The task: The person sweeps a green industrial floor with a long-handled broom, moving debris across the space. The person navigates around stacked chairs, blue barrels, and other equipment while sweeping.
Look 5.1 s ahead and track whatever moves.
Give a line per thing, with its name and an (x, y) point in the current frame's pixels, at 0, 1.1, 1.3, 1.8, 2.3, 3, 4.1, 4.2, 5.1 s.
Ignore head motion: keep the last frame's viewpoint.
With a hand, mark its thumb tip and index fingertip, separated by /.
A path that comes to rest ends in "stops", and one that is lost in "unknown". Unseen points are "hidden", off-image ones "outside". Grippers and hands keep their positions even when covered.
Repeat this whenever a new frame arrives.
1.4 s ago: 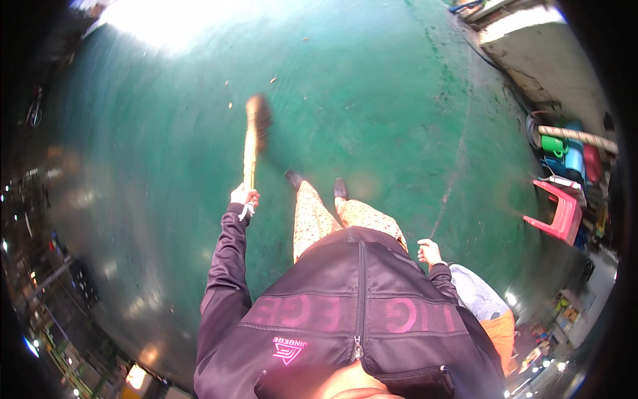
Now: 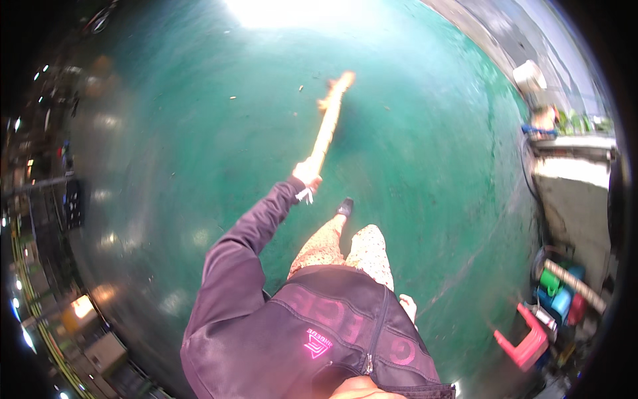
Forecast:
long-handled wooden broom: (328, 122) (394, 117) (345, 82) (483, 141) (496, 153) (489, 83) (466, 205) (461, 214) (415, 329)
left hand: (316, 176)/(317, 166) (367, 152)/(368, 145) (338, 124)/(337, 118) (439, 158)/(443, 150) (470, 142)/(468, 143) (469, 104)/(465, 103) (418, 227)/(420, 224) (413, 238)/(416, 237) (323, 359)/(322, 358)
right hand: (403, 301)/(402, 295) (447, 264)/(444, 260) (461, 230)/(459, 225) (445, 250)/(442, 245) (481, 237)/(482, 232) (364, 202)/(367, 200) (275, 249)/(277, 251) (273, 279)/(276, 279) (229, 314)/(227, 313)

